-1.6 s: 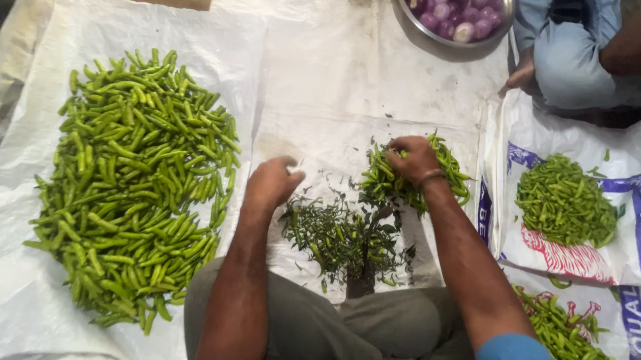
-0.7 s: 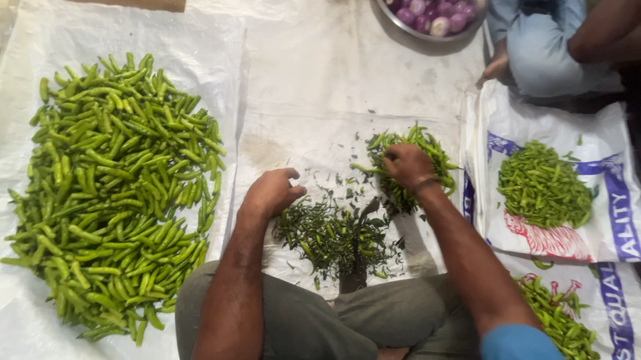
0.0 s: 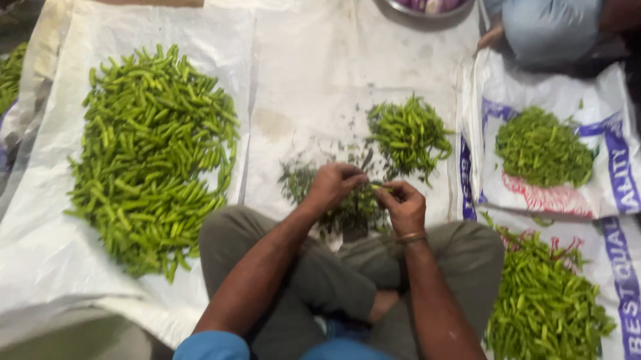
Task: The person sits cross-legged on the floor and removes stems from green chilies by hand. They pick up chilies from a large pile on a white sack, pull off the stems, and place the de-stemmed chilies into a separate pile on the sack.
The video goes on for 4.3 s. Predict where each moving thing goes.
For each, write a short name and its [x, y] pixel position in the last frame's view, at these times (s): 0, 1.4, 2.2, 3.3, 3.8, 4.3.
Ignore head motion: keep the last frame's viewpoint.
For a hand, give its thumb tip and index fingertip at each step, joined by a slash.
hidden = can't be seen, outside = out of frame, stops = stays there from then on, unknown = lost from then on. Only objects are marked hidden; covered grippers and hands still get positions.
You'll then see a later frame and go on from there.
left hand: [364, 182]/[361, 175] [333, 215]/[333, 206] [348, 206]/[347, 203] [334, 209]/[325, 196] [338, 202]/[338, 199] [325, 192]/[323, 190]
right hand: [379, 192]/[383, 188] [390, 160]/[391, 154] [397, 164]/[401, 162] [390, 175]/[389, 169] [364, 147]/[365, 143] [369, 199]/[368, 195]

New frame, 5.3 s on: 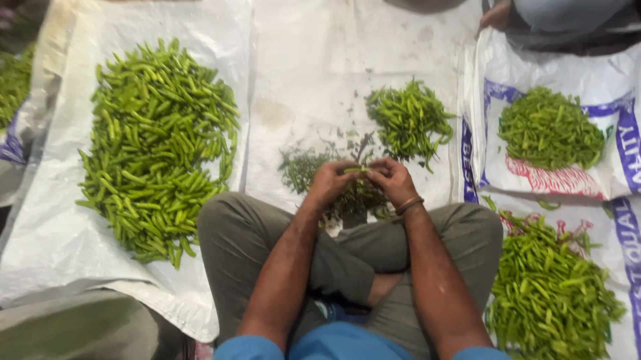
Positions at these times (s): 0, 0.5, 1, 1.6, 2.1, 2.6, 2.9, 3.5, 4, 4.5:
green chili: hidden hidden hidden hidden hidden [412, 163] [376, 174] [366, 182] hidden hidden
left hand: [359, 175]/[361, 168] [324, 160]/[319, 161] [328, 157]/[322, 151] [374, 185]/[375, 185] [350, 175]/[343, 162] [366, 176]/[367, 170] [373, 177]/[372, 173] [363, 178]/[361, 180] [337, 174]/[331, 166] [363, 177]/[362, 174]
right hand: [371, 175]/[369, 170] [393, 167]/[392, 163] [401, 155]/[407, 155] [376, 192]/[376, 186] [439, 140]/[441, 143] [411, 149]/[414, 152] [378, 180]/[375, 184] [372, 185]/[373, 182] [463, 155]/[457, 154] [404, 167]/[405, 167]

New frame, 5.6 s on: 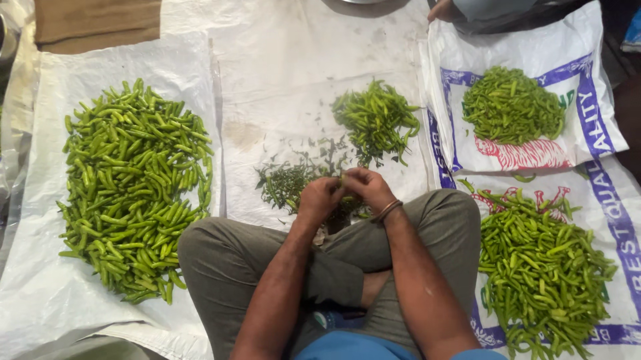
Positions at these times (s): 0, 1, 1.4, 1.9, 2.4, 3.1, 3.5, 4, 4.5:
green chili: hidden [363, 144] [344, 172] [335, 174] [344, 184] hidden hidden hidden hidden
green chili: hidden hidden hidden hidden hidden hidden [361, 138] [357, 165] [376, 166]
left hand: [346, 191]/[339, 188] [326, 162]/[326, 164] [336, 170]/[338, 166] [334, 171]/[335, 173] [339, 173]/[336, 175] [309, 181]/[303, 184] [315, 174]/[311, 175] [336, 174]/[336, 171] [339, 175]/[339, 174]
right hand: [347, 179]/[343, 176] [358, 148]/[364, 148] [350, 173]/[347, 175] [336, 179]/[335, 174] [341, 182]/[341, 178] [374, 136]/[374, 129] [363, 140]/[362, 135] [360, 173]/[358, 172] [361, 169]/[363, 158]

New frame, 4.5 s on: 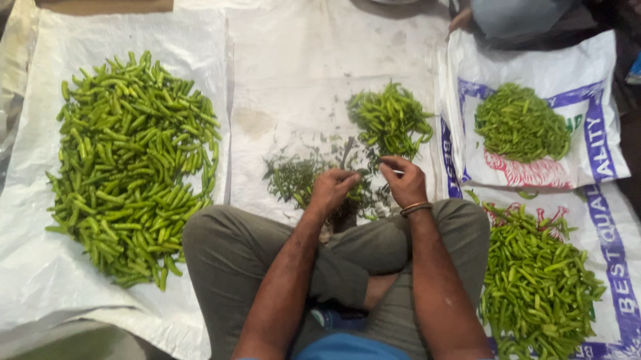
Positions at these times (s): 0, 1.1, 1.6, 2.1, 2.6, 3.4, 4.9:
green chili: hidden [397, 126] [365, 170] [393, 154] hidden hidden hidden
green chili: hidden hidden hidden hidden [354, 169] [347, 174] [337, 182]
left hand: [357, 178]/[356, 176] [339, 151]/[344, 158] [352, 177]/[354, 176] [322, 168]/[321, 170] [331, 170]/[330, 166] [341, 163]/[342, 164] [331, 173]/[330, 173]
right hand: [379, 173]/[381, 162] [392, 131]/[392, 124] [374, 170]/[368, 165] [403, 157]/[402, 151] [353, 175]/[350, 170] [355, 179]/[352, 174] [340, 186]/[342, 178]

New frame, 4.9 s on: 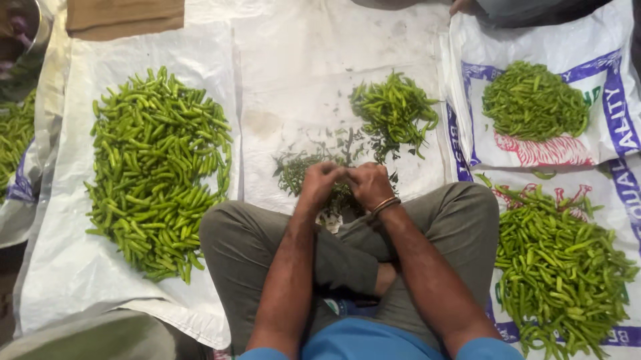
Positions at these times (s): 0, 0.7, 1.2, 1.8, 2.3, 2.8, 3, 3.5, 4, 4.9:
green chili: hidden hidden [395, 130] [375, 146] [358, 158] hidden hidden hidden hidden hidden
green chili: hidden hidden hidden hidden hidden hidden hidden [375, 144] [367, 157] hidden
left hand: [339, 165]/[339, 166] [340, 165]/[339, 161] [344, 173]/[343, 169] [349, 162]/[349, 158] [350, 162]/[351, 163] [330, 170]/[330, 158] [341, 168]/[343, 163] [364, 161]/[361, 153] [357, 156]/[357, 154] [341, 154]/[342, 151]
right hand: [348, 177]/[350, 170] [399, 136]/[402, 135] [389, 131]/[393, 129] [384, 144]/[376, 144] [370, 151]/[363, 152] [415, 127]/[416, 121] [405, 132]/[410, 129] [383, 140]/[387, 137] [367, 161]/[370, 157] [412, 137]/[407, 134]

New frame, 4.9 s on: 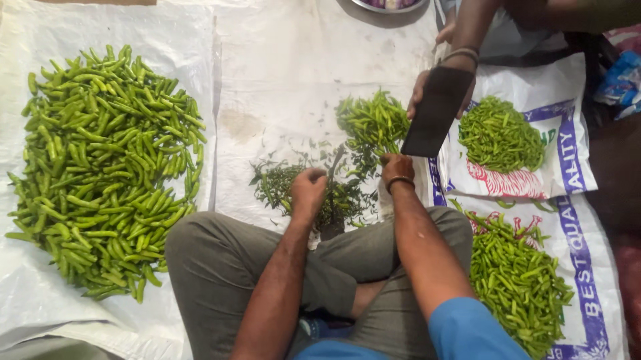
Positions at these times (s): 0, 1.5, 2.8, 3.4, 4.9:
left hand: [323, 178]/[323, 173] [321, 182]/[318, 174] [332, 186]/[327, 189] [308, 190]/[312, 185] [295, 186]/[286, 178]
right hand: [388, 162]/[383, 159] [393, 156]/[396, 151] [353, 189]/[353, 186] [351, 173]/[351, 168] [405, 147]/[397, 147]

